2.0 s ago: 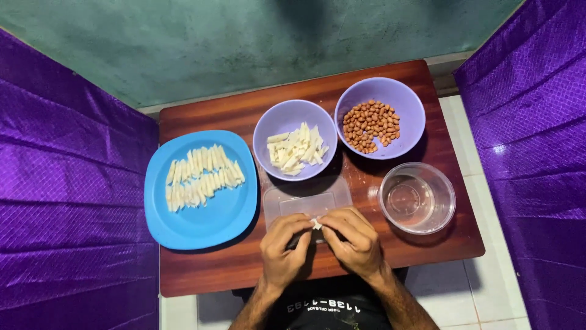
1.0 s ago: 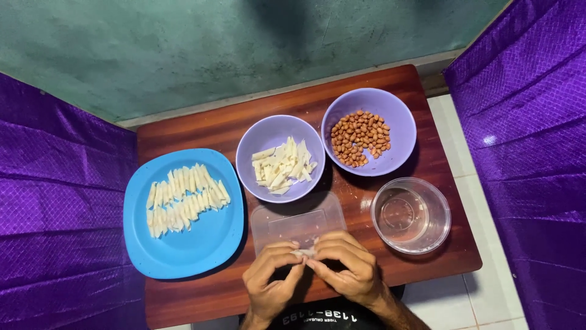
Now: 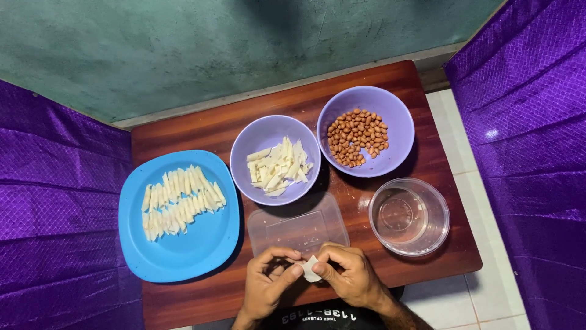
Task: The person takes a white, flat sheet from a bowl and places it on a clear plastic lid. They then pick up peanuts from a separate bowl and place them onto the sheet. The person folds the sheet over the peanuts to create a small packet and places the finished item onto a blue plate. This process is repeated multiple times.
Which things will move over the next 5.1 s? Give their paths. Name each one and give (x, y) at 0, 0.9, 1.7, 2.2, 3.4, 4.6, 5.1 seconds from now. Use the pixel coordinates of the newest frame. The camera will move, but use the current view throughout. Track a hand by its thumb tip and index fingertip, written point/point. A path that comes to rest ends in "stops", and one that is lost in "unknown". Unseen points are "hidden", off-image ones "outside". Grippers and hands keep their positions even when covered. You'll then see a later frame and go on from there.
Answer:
white pastry sheet: (311, 270) (309, 263) (306, 251) (308, 243) (309, 227) stops
left hand: (301, 269)/(299, 258) (302, 262)/(307, 253) (295, 257)/(300, 264) (299, 261)/(306, 259) (311, 255)/(312, 240) (297, 260)/(301, 258) (360, 123)/(360, 118)
right hand: (315, 268)/(322, 274) (317, 261)/(312, 256) (308, 263)/(310, 256) (311, 248)/(312, 231) (319, 241)/(316, 234) (375, 132)/(379, 127) (370, 118)/(370, 119)

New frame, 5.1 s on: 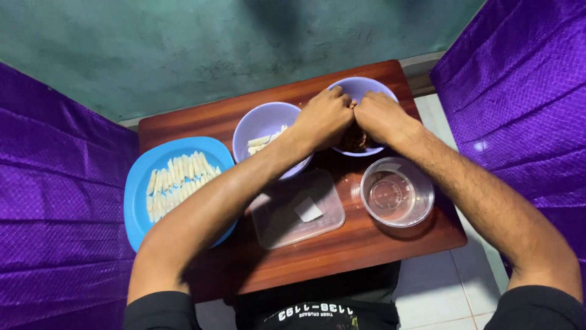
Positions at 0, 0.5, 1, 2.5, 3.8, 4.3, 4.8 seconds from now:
left hand: (350, 116)/(350, 112) (342, 123)/(342, 121) (342, 113)/(341, 114) (314, 153)/(311, 147) (298, 223)/(297, 219) stops
right hand: (360, 115)/(360, 116) (370, 109)/(371, 112) (375, 119)/(376, 117) (359, 117)/(354, 113) (313, 223)/(302, 216) (303, 219)/(300, 215) (306, 221)/(302, 214)

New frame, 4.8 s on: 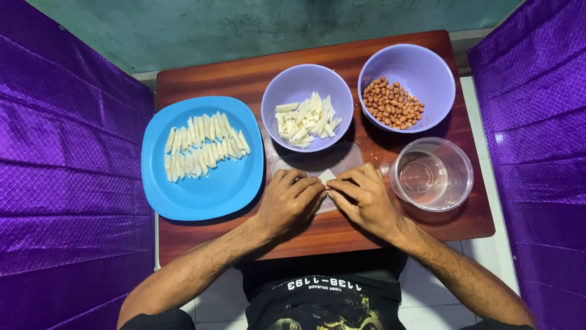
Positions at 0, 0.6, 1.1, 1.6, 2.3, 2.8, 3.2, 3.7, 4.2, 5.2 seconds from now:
small reddish-brown peanut: (327, 188) (341, 196) hidden hidden hidden hidden hidden hidden hidden hidden
left hand: (322, 191)/(321, 188) (328, 196)/(327, 190) (332, 198)/(332, 194) (385, 77)/(386, 70) (390, 84)/(395, 80) (382, 100)/(390, 98) (384, 77)/(391, 75) (371, 79)/(377, 77) (380, 108)/(383, 96) (394, 83)/(389, 81)
right hand: (331, 192)/(328, 185) (344, 199)/(340, 195) (398, 136)/(394, 126) (397, 116)/(398, 95) (417, 86)/(409, 83) (418, 86)/(407, 74) (418, 88)/(410, 78) (394, 104)/(391, 96) (419, 79)/(416, 76) (421, 87)/(413, 83)

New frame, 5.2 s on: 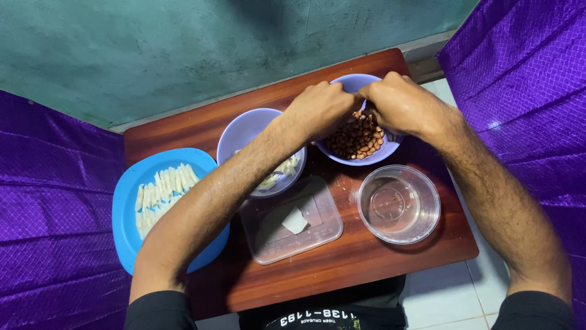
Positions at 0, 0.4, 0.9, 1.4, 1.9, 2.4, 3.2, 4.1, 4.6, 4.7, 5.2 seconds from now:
left hand: (347, 112)/(342, 110) (342, 118)/(332, 109) (321, 114)/(325, 111) (338, 129)/(336, 117) (345, 113)/(344, 114) (339, 118)/(332, 109) (332, 114)/(337, 106) (333, 114)/(336, 111) (337, 120)/(337, 117) (335, 116)/(336, 112) (318, 152)/(316, 140)
right hand: (371, 114)/(365, 110) (365, 118)/(362, 114) (347, 135)/(351, 127) (363, 115)/(367, 108) (372, 118)/(371, 108) (350, 136)/(356, 128) (357, 130)/(361, 123) (350, 137)/(351, 127) (369, 120)/(373, 112) (363, 126)/(366, 118) (335, 136)/(328, 128)

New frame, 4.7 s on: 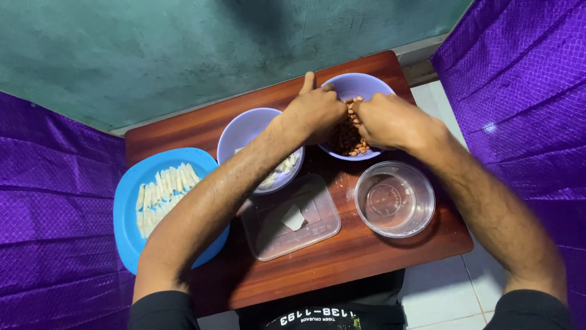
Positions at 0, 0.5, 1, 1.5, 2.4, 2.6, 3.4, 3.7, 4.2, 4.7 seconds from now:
left hand: (333, 119)/(333, 115) (316, 151)/(314, 139) (287, 232)/(288, 226) (292, 236)/(292, 228) (287, 235)/(285, 234) (286, 234)/(285, 233) (287, 232)/(286, 232) (289, 230)/(288, 228) stops
right hand: (360, 128)/(363, 120) (333, 134)/(326, 126) (314, 243)/(297, 233) (300, 233)/(295, 230) (297, 234)/(293, 228) (295, 232)/(294, 230) (297, 232)/(294, 227) (297, 228)/(297, 224) (296, 226)/(297, 227) (292, 227)/(301, 227)

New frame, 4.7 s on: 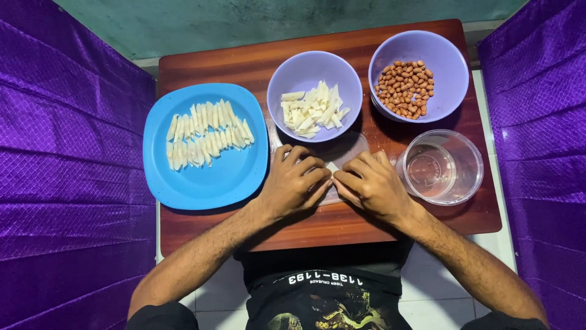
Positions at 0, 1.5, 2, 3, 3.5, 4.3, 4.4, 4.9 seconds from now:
white pastry sheet: (331, 170) (332, 167) (331, 166) (329, 169) (336, 190) (349, 193) (350, 194) (343, 185)
left hand: (328, 182)/(327, 175) (327, 178)/(327, 171) (326, 175)/(326, 170) (328, 174)/(329, 160) (336, 203)/(338, 187) (344, 194)/(354, 200) (347, 195)/(357, 202) (342, 186)/(348, 181)
right hand: (334, 177)/(341, 179) (334, 172)/(338, 173) (334, 171)/(337, 169) (332, 170)/(338, 172) (343, 199)/(347, 194) (390, 206)/(424, 178) (390, 203)/(418, 174) (421, 169)/(414, 164)

